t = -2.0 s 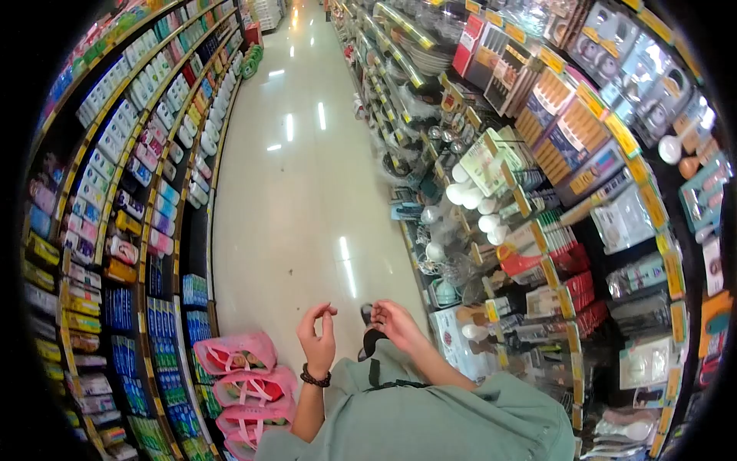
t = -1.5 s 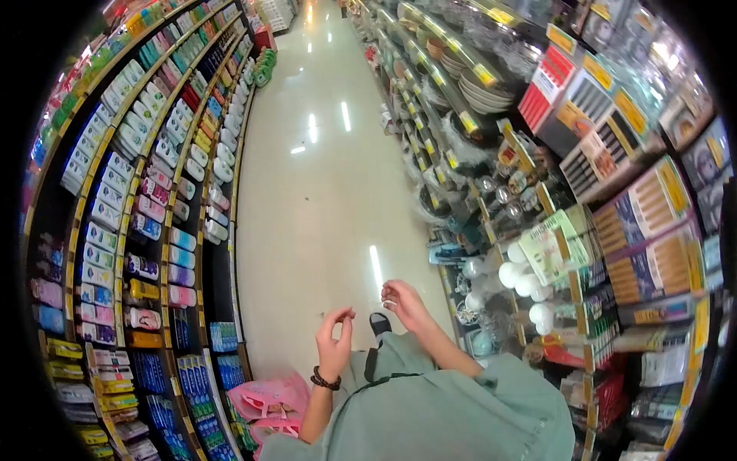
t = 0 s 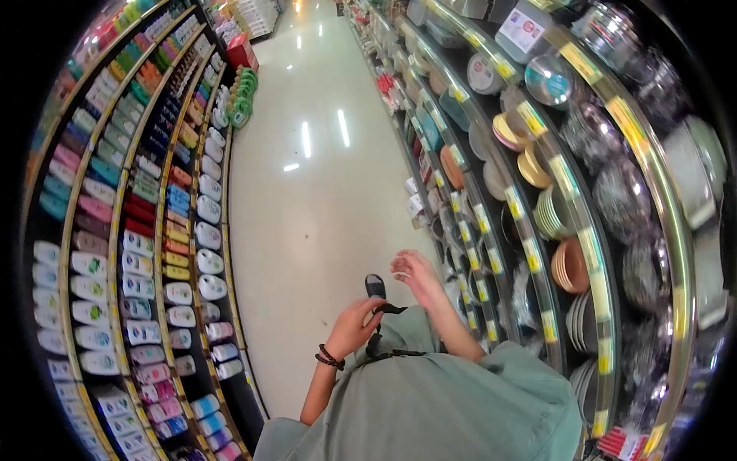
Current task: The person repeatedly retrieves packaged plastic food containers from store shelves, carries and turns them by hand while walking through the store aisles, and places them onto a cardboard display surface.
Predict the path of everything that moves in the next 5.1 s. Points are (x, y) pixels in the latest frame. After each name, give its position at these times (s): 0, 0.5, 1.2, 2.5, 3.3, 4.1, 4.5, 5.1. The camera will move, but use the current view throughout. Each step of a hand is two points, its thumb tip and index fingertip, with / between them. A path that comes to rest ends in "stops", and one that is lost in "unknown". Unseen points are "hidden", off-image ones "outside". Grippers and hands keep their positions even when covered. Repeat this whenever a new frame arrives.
round clear plastic food container with white label: (484, 73) (484, 73) (484, 73) hidden (420, 43) (346, 109) (337, 205) (345, 392)
left hand: (382, 315)/(383, 302) (374, 164)/(377, 154) (412, 52)/(417, 44) (475, 59)/(481, 59) (406, 23)/(420, 17) (331, 82)/(368, 74) (336, 177)/(357, 195) (359, 412)/(374, 421)
right hand: (405, 255)/(398, 254) (409, 124)/(400, 121) (447, 44)/(457, 49) (487, 63)/(490, 68) (409, 45)/(418, 49) (298, 107)/(315, 127) (286, 188)/(292, 222) (314, 403)/(321, 420)

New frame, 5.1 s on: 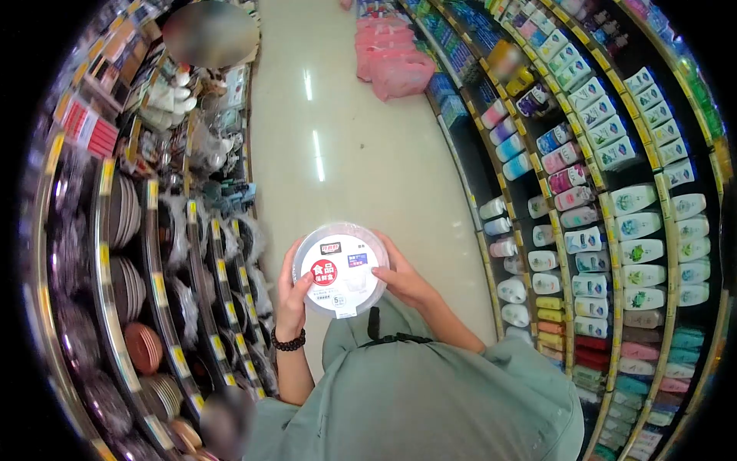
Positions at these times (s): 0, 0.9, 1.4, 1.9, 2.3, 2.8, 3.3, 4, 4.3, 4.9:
round clear plastic food container with white label: (341, 269) (309, 55) (308, 5) outside outside outside outside outside outside outside
left hand: (312, 272)/(304, 242) (290, 49)/(288, 52) (291, 1)/(294, 4) outside outside outside outside outside outside outside
right hand: (369, 269)/(368, 232) (325, 47)/(327, 53) (318, 2)/(322, 9) outside outside outside outside outside outside outside

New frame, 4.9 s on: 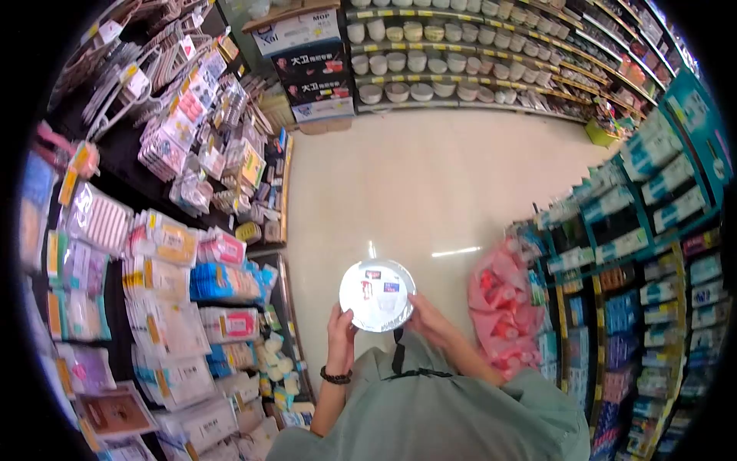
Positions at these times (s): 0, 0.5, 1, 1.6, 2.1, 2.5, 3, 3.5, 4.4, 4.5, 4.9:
round clear plastic food container with white label: (378, 295) (325, 139) (316, 76) (296, 17) (284, 0) (280, 2) (280, 3) (280, 3) hidden hidden hidden
left hand: (348, 311)/(352, 297) (300, 138)/(304, 135) (301, 74)/(299, 75) (291, 16)/(285, 13) (287, 0)/outside (284, 2)/outside (268, 19)/(264, 23) (285, 59)/(274, 65) (287, 233)/(277, 247) (301, 262)/(293, 275) (330, 346)/(324, 349)
right hand: (406, 294)/(396, 290) (348, 123)/(342, 132) (329, 68)/(329, 73) (303, 10)/(300, 17) outside/(287, 1) outside (268, 12)/(267, 14) (271, 78)/(272, 88) (266, 221)/(279, 230) (271, 259)/(274, 270) (235, 319)/(240, 320)

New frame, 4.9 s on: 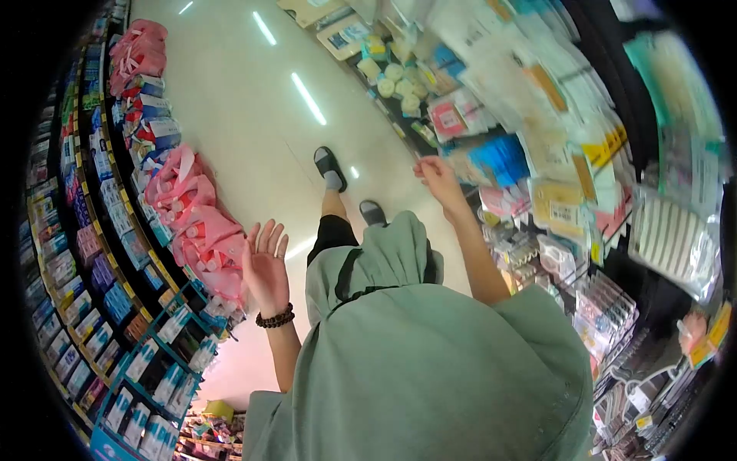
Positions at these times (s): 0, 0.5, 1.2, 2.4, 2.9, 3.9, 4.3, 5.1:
left hand: (244, 245)/(258, 225) (159, 96)/(169, 88) (149, 20)/(155, 18) unknown
right hand: (422, 165)/(416, 164) (257, 104)/(261, 95) outside unknown

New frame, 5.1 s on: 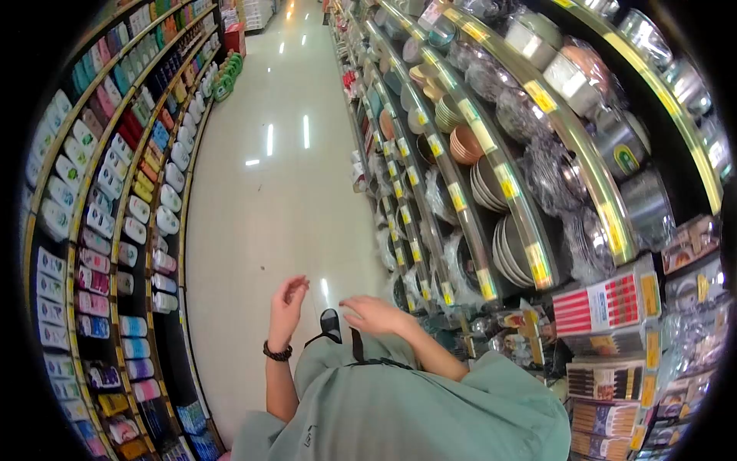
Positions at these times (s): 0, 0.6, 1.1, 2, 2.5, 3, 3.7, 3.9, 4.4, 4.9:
round clear plastic food container with white label: (412, 51) (412, 51) (412, 51) (412, 50) (391, 42) (371, 72) (336, 213) (329, 277) (290, 399) outside
left hand: (303, 288)/(304, 279) (324, 168)/(331, 156) (344, 79)/(348, 76) (405, 42)/(410, 37) (380, 33)/(386, 31) (367, 60)/(376, 67) (359, 201)/(356, 217) (364, 273)/(348, 285) (320, 413)/(319, 418) outside
right hand: (348, 319)/(344, 305) (334, 165)/(325, 159) (360, 86)/(360, 85) (411, 52)/(421, 55) (392, 43)/(401, 46) (369, 69)/(381, 73) (313, 188)/(307, 221) (308, 235)/(294, 287) (279, 378)/(254, 412) outside

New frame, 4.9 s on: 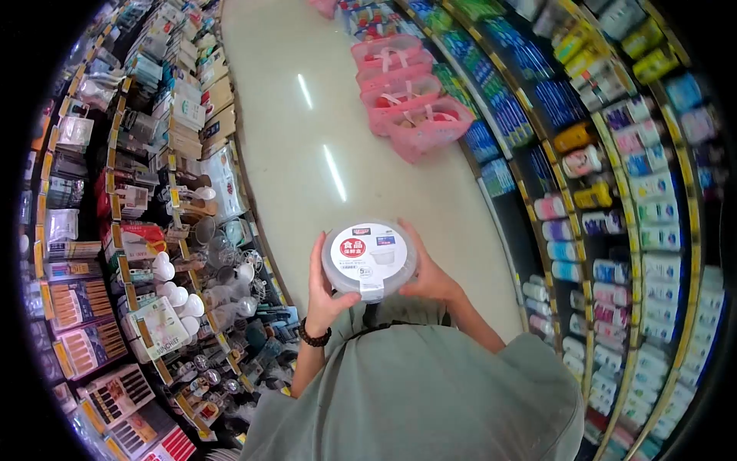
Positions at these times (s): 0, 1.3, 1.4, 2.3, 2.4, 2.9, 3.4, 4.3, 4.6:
round clear plastic food container with white label: (368, 258) outside outside outside outside outside outside outside outside
left hand: (361, 297)/(321, 236) outside outside outside outside outside outside outside outside
right hand: (394, 295)/(403, 219) outside outside outside outside outside outside outside outside

